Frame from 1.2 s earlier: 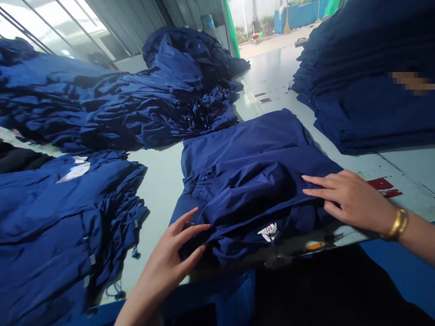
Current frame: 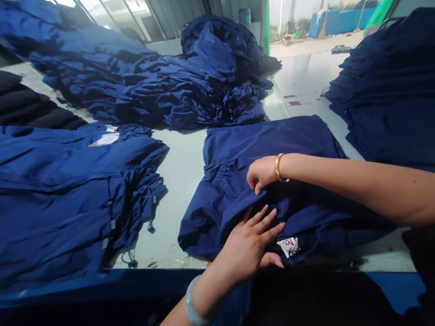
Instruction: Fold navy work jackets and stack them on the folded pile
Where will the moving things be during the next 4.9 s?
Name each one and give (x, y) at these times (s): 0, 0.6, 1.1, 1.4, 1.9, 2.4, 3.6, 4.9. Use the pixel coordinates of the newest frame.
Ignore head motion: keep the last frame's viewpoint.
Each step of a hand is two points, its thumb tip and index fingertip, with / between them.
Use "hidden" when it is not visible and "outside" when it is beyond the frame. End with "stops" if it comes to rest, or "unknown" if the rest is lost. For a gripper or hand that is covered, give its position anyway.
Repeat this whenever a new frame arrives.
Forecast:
navy work jacket: (268, 186) (272, 189) (272, 185) (273, 184) (275, 181) (275, 185) (269, 188) (295, 211)
left hand: (287, 271)/(285, 225) (282, 256)/(284, 217) (266, 214)/(259, 180) (248, 203)/(244, 176) (231, 191)/(229, 177) (248, 193)/(252, 173) (234, 134)/(233, 128) (182, 254)/(211, 226)
right hand: (257, 193)/(252, 190) (241, 152)/(243, 155) (289, 199)/(289, 174) (299, 198)/(294, 172) (309, 185)/(302, 170) (302, 194)/(295, 173) unknown

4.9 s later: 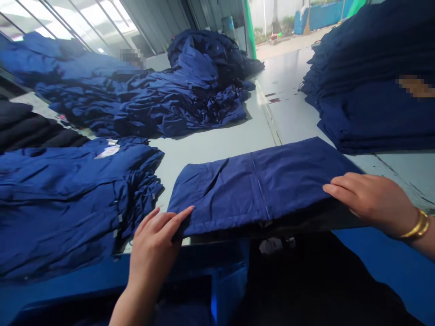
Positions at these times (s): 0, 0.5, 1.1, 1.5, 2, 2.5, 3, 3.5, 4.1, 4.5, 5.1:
navy work jacket: (262, 188) (260, 192) (263, 191) (263, 191) (265, 192) (267, 194) (266, 195) (260, 196) (257, 200) (257, 200) (252, 191)
left hand: (173, 231)/(196, 208) (199, 191)/(202, 174) (205, 170)/(200, 162) (229, 203)/(220, 183) (213, 171)/(214, 162) (195, 168)/(202, 160) (199, 191)/(198, 179) (239, 252)/(228, 211) (250, 257)/(244, 220) (245, 257)/(241, 219) (233, 238)/(236, 213)
right hand: (340, 191)/(319, 191) (308, 173)/(296, 161) (293, 151)/(298, 140) (289, 197)/(286, 175) (286, 153)/(286, 142) (294, 152)/(295, 141) (306, 175)/(302, 159) (288, 164)/(283, 153) (208, 181)/(201, 181) (208, 181)/(200, 181) (291, 148)/(284, 142)

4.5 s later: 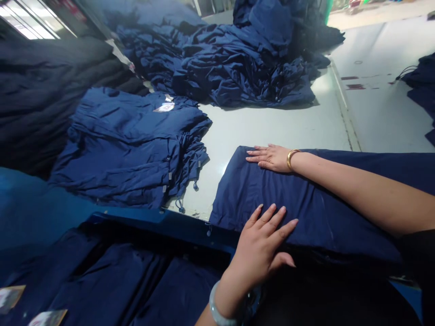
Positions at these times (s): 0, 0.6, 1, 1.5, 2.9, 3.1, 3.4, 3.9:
navy work jacket: (319, 206) (313, 193) (322, 194) (318, 192) (336, 204) (322, 200) (352, 200) (341, 201)
left hand: (300, 269)/(296, 221) (282, 239)/(294, 213) (256, 228)/(264, 208) (251, 222)/(261, 203) (276, 141)/(267, 145) (277, 142)/(274, 145) (376, 221)/(377, 188) (388, 297)/(410, 251)
right hand: (257, 163)/(246, 160) (380, 156)/(366, 145) outside/(420, 227) outside/(403, 219) outside outside/(427, 150) outside/(427, 168) outside

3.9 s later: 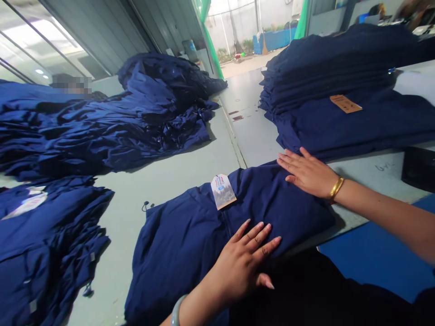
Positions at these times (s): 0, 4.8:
navy work jacket: (231, 226) (341, 121)
left hand: (276, 290)/(281, 238) (277, 146)/(265, 137)
right hand: (285, 180)/(277, 163) (344, 80)/(337, 85)

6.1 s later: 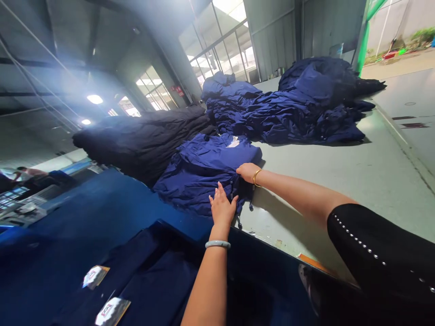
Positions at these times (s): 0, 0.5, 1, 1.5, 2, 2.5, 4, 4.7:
navy work jacket: (207, 168) (243, 165) (321, 183) (344, 189) (339, 189) (393, 219) (380, 166) (382, 180)
left hand: (235, 196)/(219, 184) (259, 199)/(249, 173) (343, 206)/(330, 205) (421, 203)/(385, 182) (358, 221)/(344, 188) outside/(416, 222) (382, 198)/(369, 186) (362, 160)/(347, 161)
right hand: (242, 175)/(239, 176) (297, 180)/(302, 187) unknown

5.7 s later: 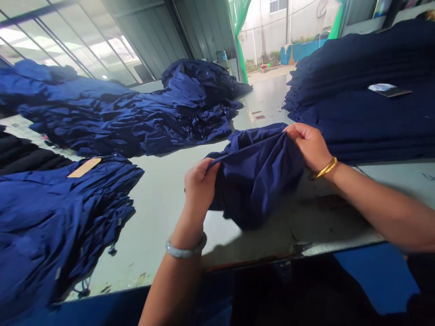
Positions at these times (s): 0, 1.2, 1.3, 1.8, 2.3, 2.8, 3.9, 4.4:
navy work jacket: (257, 174) (262, 206) (258, 204) (269, 214) (275, 217) (271, 220) stops
left hand: (218, 162)/(221, 167) (220, 188)/(211, 165) (215, 186)/(211, 169) (214, 172)/(219, 185) unknown
right hand: (281, 132)/(278, 143) (275, 164)/(271, 152) (277, 175)/(269, 164) (285, 150)/(282, 143) (280, 170)/(266, 162) (282, 163)/(274, 155) (285, 163)/(275, 156) (284, 164)/(275, 160)

